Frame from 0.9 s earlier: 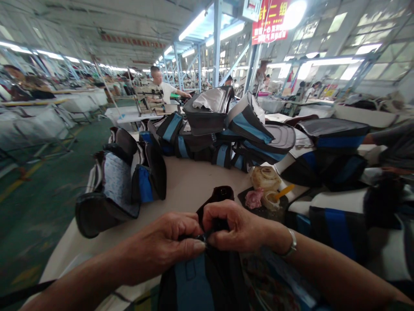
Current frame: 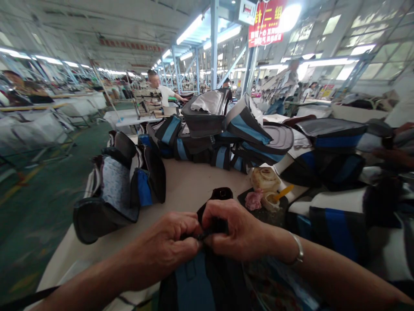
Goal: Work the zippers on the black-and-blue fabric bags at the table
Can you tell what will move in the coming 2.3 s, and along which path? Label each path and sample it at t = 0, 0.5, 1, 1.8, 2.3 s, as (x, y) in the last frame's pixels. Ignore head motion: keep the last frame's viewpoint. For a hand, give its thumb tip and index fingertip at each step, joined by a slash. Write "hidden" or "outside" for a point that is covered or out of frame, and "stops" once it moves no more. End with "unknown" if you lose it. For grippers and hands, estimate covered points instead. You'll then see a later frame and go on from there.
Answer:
black-and-blue fabric bag: (203, 259) (203, 260) (203, 267) (203, 274) (208, 266)
right hand: (211, 241)/(207, 233) (214, 239)/(208, 235) (220, 268)/(211, 265) (220, 251)/(224, 258) (218, 241)/(219, 243)

